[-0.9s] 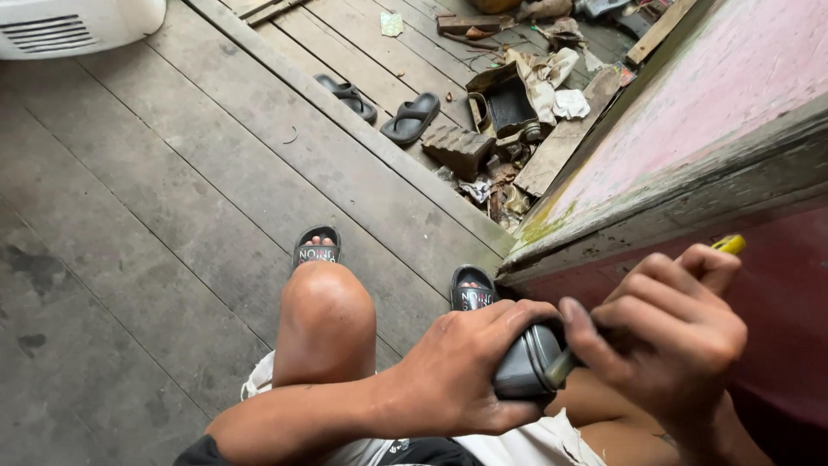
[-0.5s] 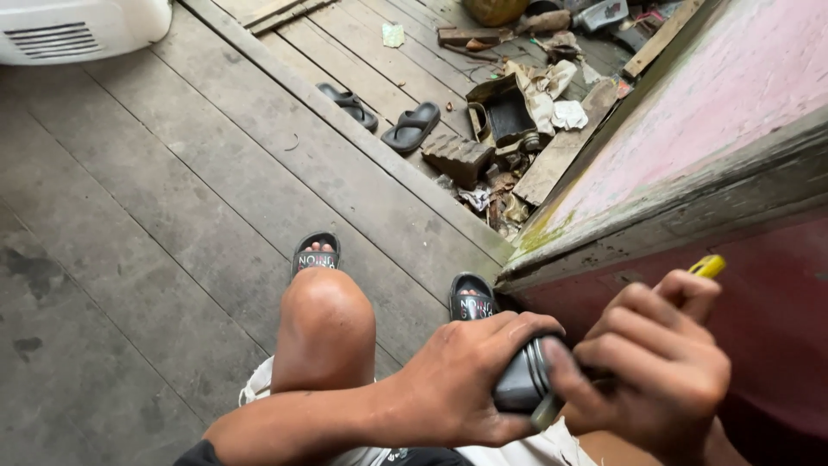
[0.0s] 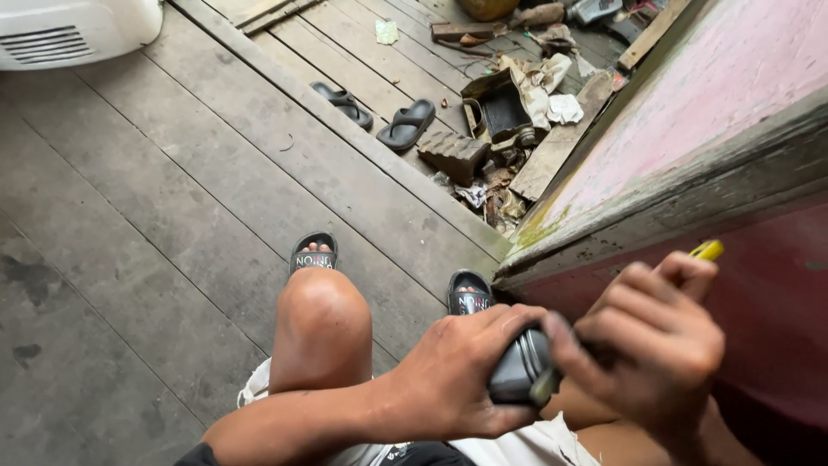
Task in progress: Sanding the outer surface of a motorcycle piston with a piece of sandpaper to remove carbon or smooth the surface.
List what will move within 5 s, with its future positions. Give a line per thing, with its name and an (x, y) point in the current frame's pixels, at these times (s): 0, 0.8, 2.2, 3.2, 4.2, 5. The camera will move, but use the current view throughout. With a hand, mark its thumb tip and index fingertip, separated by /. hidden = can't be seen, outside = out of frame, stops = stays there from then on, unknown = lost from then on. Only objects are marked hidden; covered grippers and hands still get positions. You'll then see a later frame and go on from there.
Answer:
yellow-handled tool with sandpaper end: (625, 322) (632, 321) (623, 316) (610, 335) (631, 316) (624, 330)
right hand: (545, 318)/(586, 358) (546, 311)/(586, 355) (552, 297)/(590, 344) (539, 322)/(581, 362) (549, 304)/(589, 351) (546, 314)/(585, 355)

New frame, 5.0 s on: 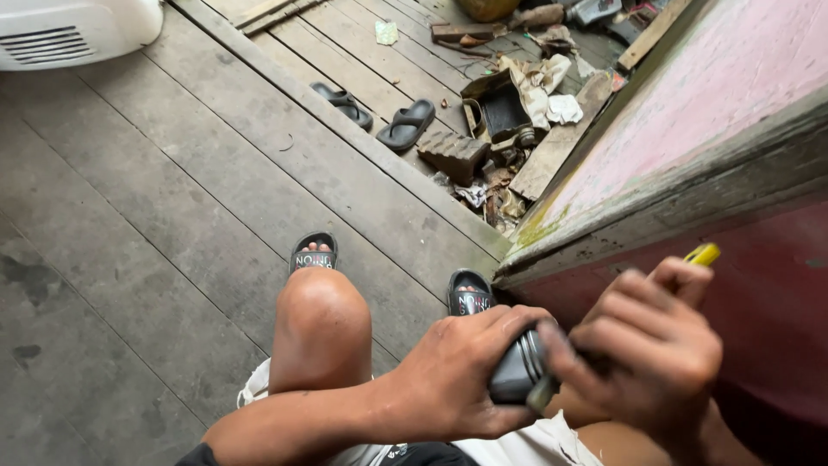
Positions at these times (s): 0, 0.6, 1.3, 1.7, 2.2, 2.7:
yellow-handled tool with sandpaper end: (622, 328) (629, 317) (610, 321) (620, 310) (602, 331) (608, 318)
left hand: (543, 403)/(550, 319) (530, 401)/(553, 318) (520, 394)/(549, 314) (528, 394)/(548, 313) stops

